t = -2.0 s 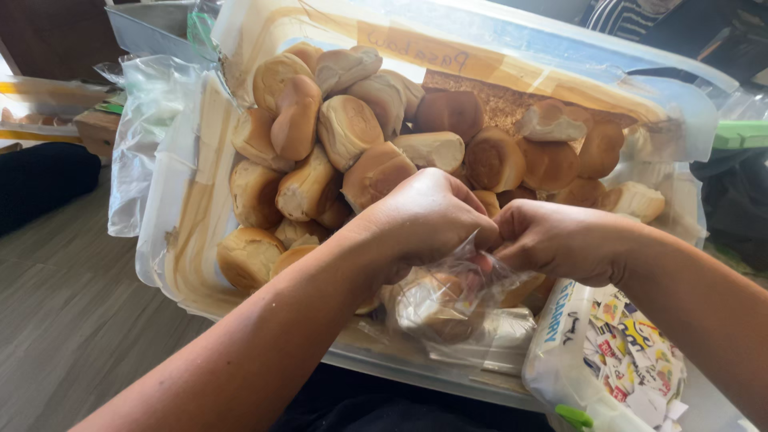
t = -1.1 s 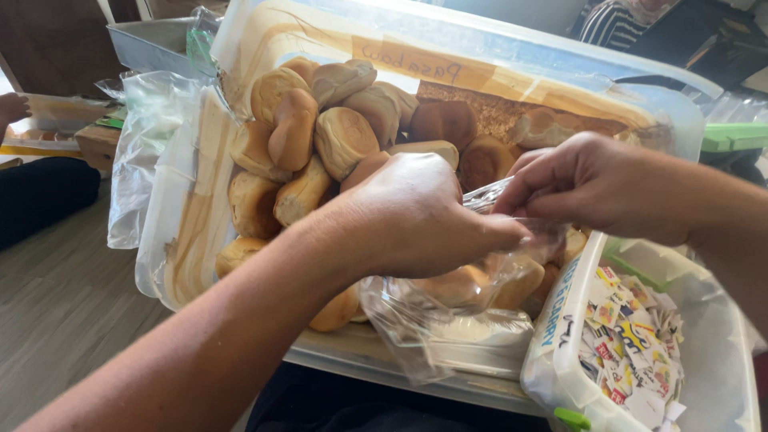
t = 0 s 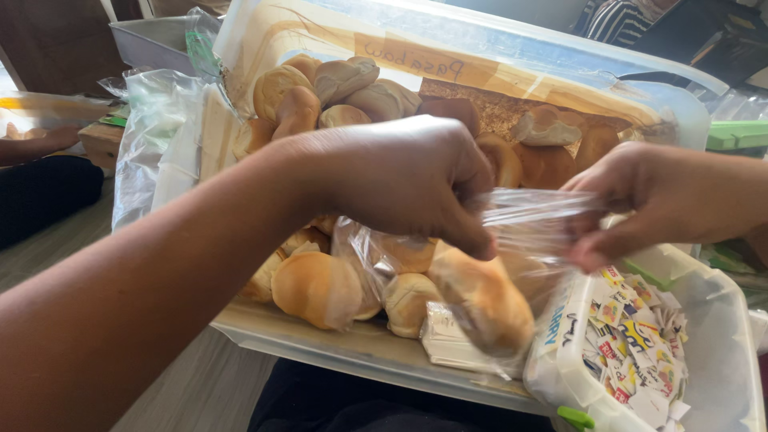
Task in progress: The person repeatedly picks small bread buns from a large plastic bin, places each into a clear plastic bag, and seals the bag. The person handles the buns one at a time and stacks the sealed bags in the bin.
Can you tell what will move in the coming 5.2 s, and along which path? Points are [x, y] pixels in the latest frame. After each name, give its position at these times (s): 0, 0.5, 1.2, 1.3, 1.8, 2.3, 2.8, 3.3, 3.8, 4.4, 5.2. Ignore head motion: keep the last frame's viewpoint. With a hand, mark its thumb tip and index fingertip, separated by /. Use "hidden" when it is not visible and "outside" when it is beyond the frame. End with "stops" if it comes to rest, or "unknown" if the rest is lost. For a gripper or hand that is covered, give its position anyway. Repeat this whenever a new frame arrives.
golden bread bun: [482, 300] [483, 268] [485, 222] [486, 228] [501, 268] [521, 258] [543, 248] [517, 292] [490, 338] [516, 329] [510, 327]
clear plastic bag: [510, 258] [514, 141] [497, 210] [502, 210] [521, 231] [523, 127] [540, 229] [517, 263] [491, 322] [516, 322] [507, 321]
clear plastic bag: [362, 264] [371, 251] [384, 234] [379, 228] [374, 236] [396, 250] [415, 264] [413, 367] [410, 373] [425, 374] [431, 370]
left hand: [481, 254]/[444, 241] [605, 20]/[597, 11] [497, 192]/[461, 200] [494, 180]/[469, 185] [488, 220]/[452, 206] unknown
right hand: [576, 267]/[582, 256] [611, 98]/[626, 85] [555, 219]/[525, 211] [550, 213]/[534, 209] [600, 239]/[589, 227] [613, 136]/[626, 121] [595, 184]/[590, 188] [481, 255]/[484, 231] [517, 265]/[496, 233] [542, 241]/[530, 233] [515, 264]/[509, 226]

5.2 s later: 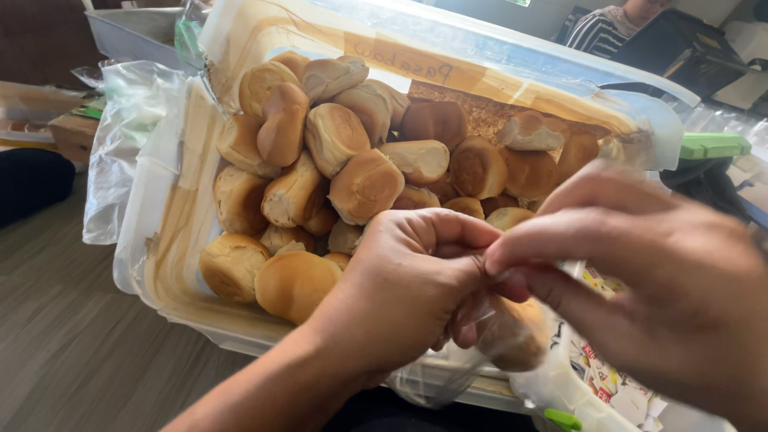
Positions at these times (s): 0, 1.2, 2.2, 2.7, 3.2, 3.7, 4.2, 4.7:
golden bread bun: [514, 332] [509, 287] [530, 325] [517, 320] [527, 350] [487, 321] [506, 302] [479, 312]
clear plastic bag: [511, 326] [501, 275] [520, 313] [517, 310] [524, 338] [487, 319] [504, 290] [479, 303]
clear plastic bag: [434, 374] [453, 362] [448, 369] [437, 374] [416, 370] [420, 368] [424, 366] [428, 365]
left hand: [507, 249]/[516, 255] [478, 237]/[482, 233] [501, 260]/[512, 257] [533, 293]/[539, 279] [529, 283]/[536, 277] [488, 245]/[470, 233] [494, 262]/[478, 262] [497, 255]/[470, 271]
right hand: [519, 270]/[516, 233] [522, 262]/[518, 244] [537, 283]/[499, 245] [517, 275]/[507, 253] [524, 290]/[505, 267] [505, 262]/[496, 254] [527, 216]/[511, 216] [515, 221]/[507, 225]

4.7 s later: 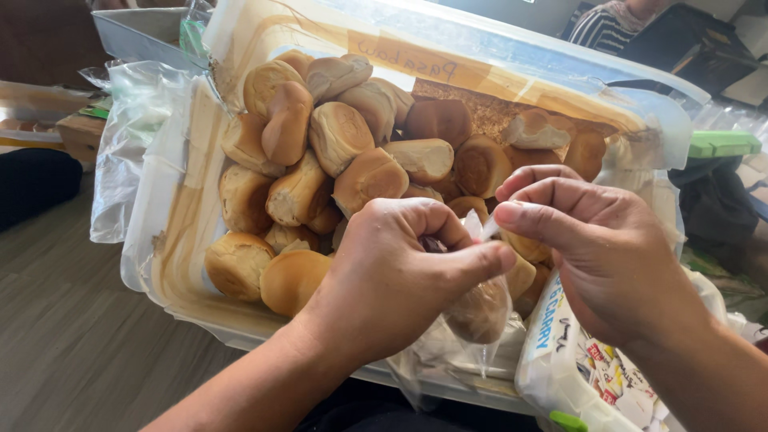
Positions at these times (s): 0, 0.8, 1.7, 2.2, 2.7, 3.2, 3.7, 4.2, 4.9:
golden bread bun: [478, 307] [481, 337] [513, 333] [495, 287] [495, 272] hidden hidden hidden hidden
clear plastic bag: [478, 298] [481, 327] [509, 323] [497, 283] [489, 251] hidden hidden hidden hidden
clear plastic bag: [426, 360] [410, 367] [425, 357] [444, 346] [460, 336] [424, 280] [471, 239] [480, 301] [539, 288]
left hand: [494, 249]/[468, 266] [485, 249]/[478, 280] [508, 258]/[488, 229] [488, 229]/[486, 219] [478, 252]/[457, 264] [400, 231]/[401, 215] [463, 174]/[464, 153] [492, 217]/[492, 210] [460, 245]/[466, 272]
right hand: [514, 215]/[505, 219] [496, 250]/[481, 230] [506, 284]/[485, 252] [515, 217]/[485, 221] [513, 214]/[512, 216] [609, 75]/[606, 75] [497, 203]/[483, 206] [535, 209]/[513, 220] [652, 223]/[596, 259]

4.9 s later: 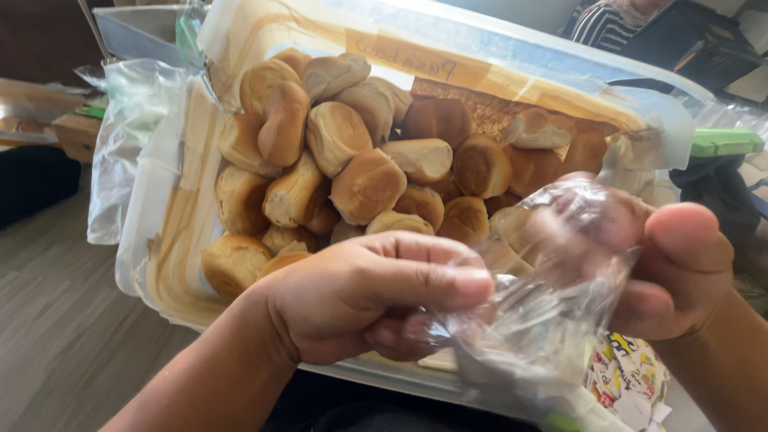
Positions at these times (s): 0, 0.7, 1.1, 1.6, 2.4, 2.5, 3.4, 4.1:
clear plastic bag: [540, 300] [518, 295] [581, 284] [554, 314] [401, 251] [391, 252] [416, 239] [410, 261]
pale-sided bread bun: [419, 160] [419, 160] [419, 160] [419, 160] [419, 160] [419, 160] [449, 129] [455, 234]
left hand: [459, 255]/[465, 283] [428, 223]/[461, 259] [434, 258]/[457, 281] [428, 251]/[442, 291] [347, 269]/[354, 270] [344, 267]/[347, 270] [383, 246]/[387, 237] [420, 267]/[421, 219]
right hand: [658, 233]/[599, 269] [649, 327]/[575, 333] [676, 336]/[608, 346] [672, 332]/[598, 352] [455, 243]/[435, 216] [438, 179]/[439, 159] [477, 122]/[472, 95] [463, 249]/[471, 176]

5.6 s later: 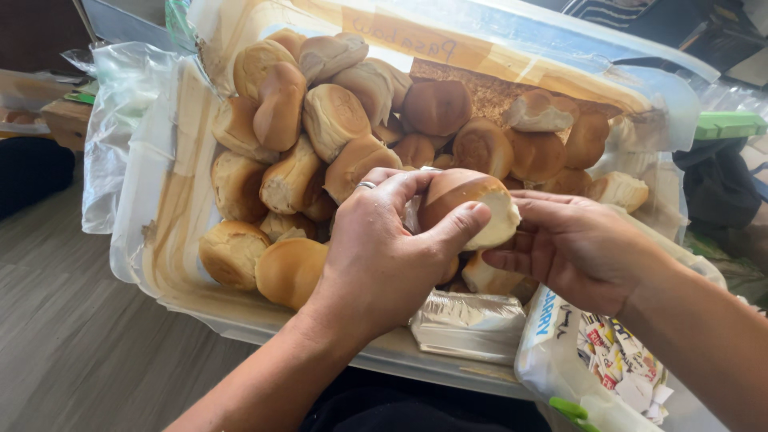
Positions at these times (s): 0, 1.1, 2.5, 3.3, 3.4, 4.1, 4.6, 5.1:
clear plastic bag: [420, 222] [446, 247] [410, 269] [407, 289] [413, 283] [418, 274] [412, 274] [411, 259]
pale-sided bread bun: [468, 210] [424, 227] [395, 250] [398, 268] [405, 261] [412, 257] [407, 252] [411, 241]
left hand: [481, 216]/[444, 184] [438, 215]/[417, 200] [393, 208]/[367, 249] [413, 257]/[373, 260] [413, 259]/[370, 260] [419, 250]/[374, 256] [433, 248]/[374, 237] [435, 231]/[379, 219]
right hand: [512, 198]/[483, 203] [478, 222]/[474, 203] [448, 262]/[447, 253] [450, 280]/[440, 266] [450, 284]/[439, 267] [469, 267]/[460, 262] [459, 285]/[448, 278] [454, 277]/[451, 265]

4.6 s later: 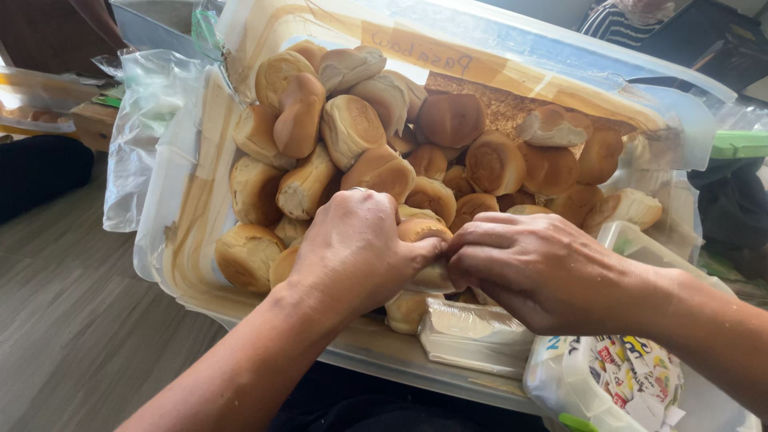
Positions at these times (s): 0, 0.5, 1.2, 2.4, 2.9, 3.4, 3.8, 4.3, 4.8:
clear plastic bag: [426, 274] [425, 258] [434, 248] [465, 221] [487, 237] [521, 257] [521, 257] [504, 261] [487, 261]
pale-sided bread bun: [425, 250] [428, 240] [431, 233] [450, 234] [481, 258] [487, 279] [482, 280] [479, 271] [474, 270]
small printed paper label: hidden hidden hidden hidden hidden hidden [627, 292] [506, 248] hidden
left hand: [449, 248]/[389, 235] [450, 231]/[394, 218] [464, 217]/[406, 222] [460, 170]/[460, 178] [464, 185]/[459, 175] [519, 207]/[509, 217] [530, 207]/[517, 218] [560, 192]/[556, 185] [561, 195]/[552, 206]
right hand: [473, 285]/[462, 279] [468, 278]/[465, 266] [467, 257]/[464, 236] [517, 233]/[528, 220] [537, 247]/[518, 220] [616, 293]/[615, 271] [630, 276]/[638, 272] [534, 222]/[515, 214] [488, 274]/[504, 240]

